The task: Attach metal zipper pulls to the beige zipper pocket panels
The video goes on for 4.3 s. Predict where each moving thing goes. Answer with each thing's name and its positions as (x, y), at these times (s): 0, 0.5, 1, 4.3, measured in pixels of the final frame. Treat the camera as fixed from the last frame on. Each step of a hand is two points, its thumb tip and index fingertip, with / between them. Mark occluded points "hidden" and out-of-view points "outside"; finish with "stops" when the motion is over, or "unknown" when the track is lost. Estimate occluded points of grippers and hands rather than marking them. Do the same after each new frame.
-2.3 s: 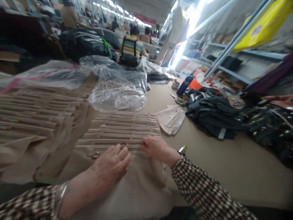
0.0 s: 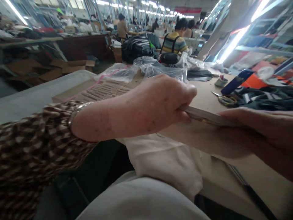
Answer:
beige zipper pocket panel: (206, 131) (163, 158) (161, 152) (164, 135)
left hand: (186, 113)/(174, 112) (155, 136)/(150, 135) (156, 133)/(153, 132) (170, 93)/(166, 96)

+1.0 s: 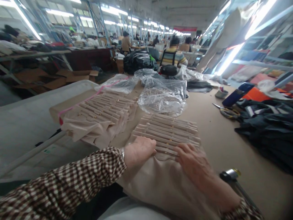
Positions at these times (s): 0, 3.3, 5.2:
beige zipper pocket panel: (160, 177) (164, 155) (164, 155)
left hand: (155, 150)/(152, 148) (170, 106)/(165, 109) unknown
right hand: (176, 158)/(172, 153) (185, 145)/(179, 140) (176, 120)/(172, 119)

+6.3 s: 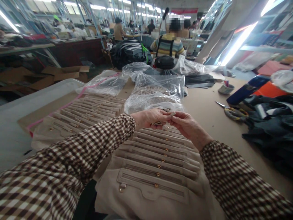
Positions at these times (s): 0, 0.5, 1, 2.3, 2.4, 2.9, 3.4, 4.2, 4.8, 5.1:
handful of zipper pulls: (160, 122) (163, 117) hidden hidden (159, 119) (157, 123) hidden hidden (159, 131) (159, 131)
metal zipper pull with beige tab: (173, 116) (168, 125) (167, 128) (165, 127) (165, 124) hidden hidden hidden hidden hidden
metal zipper pull with beige tab: hidden hidden hidden hidden hidden (165, 124) (166, 129) (165, 130) hidden hidden
left hand: (177, 117)/(171, 122) (169, 126)/(165, 128) (165, 129)/(162, 130) (161, 127)/(159, 128) (164, 124)/(163, 125) (168, 120)/(166, 124) (165, 131)/(162, 133) (160, 131)/(159, 132) (169, 123)/(173, 118) (171, 122)/(172, 123)
right hand: (171, 118)/(169, 116) (169, 128)/(170, 131) (172, 130)/(170, 133) (169, 129)/(169, 130) (167, 126)/(167, 128) (163, 126)/(167, 125) (168, 131)/(169, 132) (169, 134)/(166, 135) (166, 125)/(162, 122) (163, 128)/(163, 126)

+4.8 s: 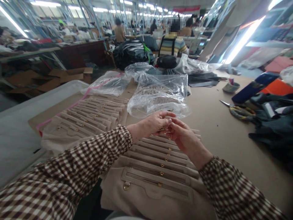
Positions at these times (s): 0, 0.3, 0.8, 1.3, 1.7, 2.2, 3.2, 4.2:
metal zipper pull with beige tab: (170, 123) (169, 125) (171, 129) (170, 135) (169, 134) hidden hidden hidden
metal zipper pull with beige tab: hidden hidden hidden hidden hidden (165, 129) (168, 138) (166, 137)
left hand: (172, 122)/(177, 117) (175, 121)/(176, 123) (173, 132)/(169, 134) (165, 134)/(165, 137) (165, 133)/(164, 135) (167, 132)/(172, 124) (164, 138)/(161, 142) (161, 139)/(159, 142)
right hand: (170, 123)/(165, 121) (167, 127)/(167, 125) (174, 130)/(173, 130) (175, 138)/(171, 140) (174, 137)/(171, 139) (164, 129)/(163, 128) (172, 142)/(170, 144) (172, 141)/(171, 144)

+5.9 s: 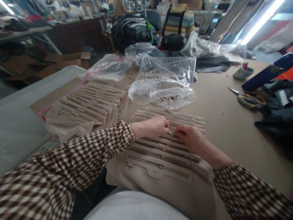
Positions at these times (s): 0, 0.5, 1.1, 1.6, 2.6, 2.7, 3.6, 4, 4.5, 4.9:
handful of zipper pulls: hidden hidden (160, 124) (160, 122) hidden hidden (160, 130) (157, 138) stops
metal zipper pull with beige tab: hidden hidden (169, 121) (176, 118) (171, 137) (170, 137) hidden hidden hidden hidden
metal zipper pull with beige tab: hidden hidden hidden hidden hidden hidden hidden (170, 132) (170, 143) (168, 141)
left hand: (166, 131)/(163, 134) (166, 131)/(164, 135) (174, 115)/(174, 118) (173, 111)/(174, 109) (166, 136)/(163, 142) (166, 137)/(164, 141) (173, 113)/(171, 123) (178, 133)/(168, 136) (165, 142)/(162, 146) (163, 140)/(160, 143)
right hand: (177, 133)/(174, 136) (177, 134)/(174, 137) (167, 124)/(165, 125) (176, 117)/(177, 123) (177, 141)/(175, 145) (177, 141)/(175, 145) (160, 131)/(159, 133) (172, 133)/(171, 134) (174, 144)/(172, 148) (173, 145)/(173, 148)

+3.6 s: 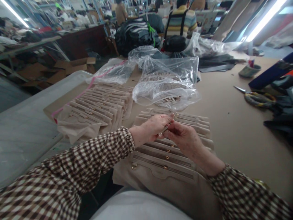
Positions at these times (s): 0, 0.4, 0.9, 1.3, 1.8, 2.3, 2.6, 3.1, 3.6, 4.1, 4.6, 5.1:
handful of zipper pulls: (163, 130) (161, 138) (162, 137) (162, 136) (162, 135) (161, 139) (161, 141) hidden hidden hidden (161, 146) (163, 148)
metal zipper pull with beige tab: hidden (174, 132) (174, 143) (172, 141) hidden hidden hidden hidden hidden hidden hidden hidden
metal zipper pull with beige tab: hidden hidden hidden hidden hidden (163, 141) (180, 137) (169, 146) (169, 146) (167, 146) hidden hidden
left hand: (176, 113)/(175, 124) (182, 133)/(172, 136) (169, 142)/(166, 146) (167, 140)/(164, 143) (172, 115)/(173, 125) unknown
right hand: (163, 131)/(162, 133) (176, 133)/(174, 134) (178, 145)/(176, 148) (177, 145)/(177, 149) (163, 136)/(162, 133) (161, 144)/(163, 143) (177, 138)/(179, 141) (173, 150)/(169, 151) (175, 149)/(172, 153) (173, 149)/(171, 152) unknown

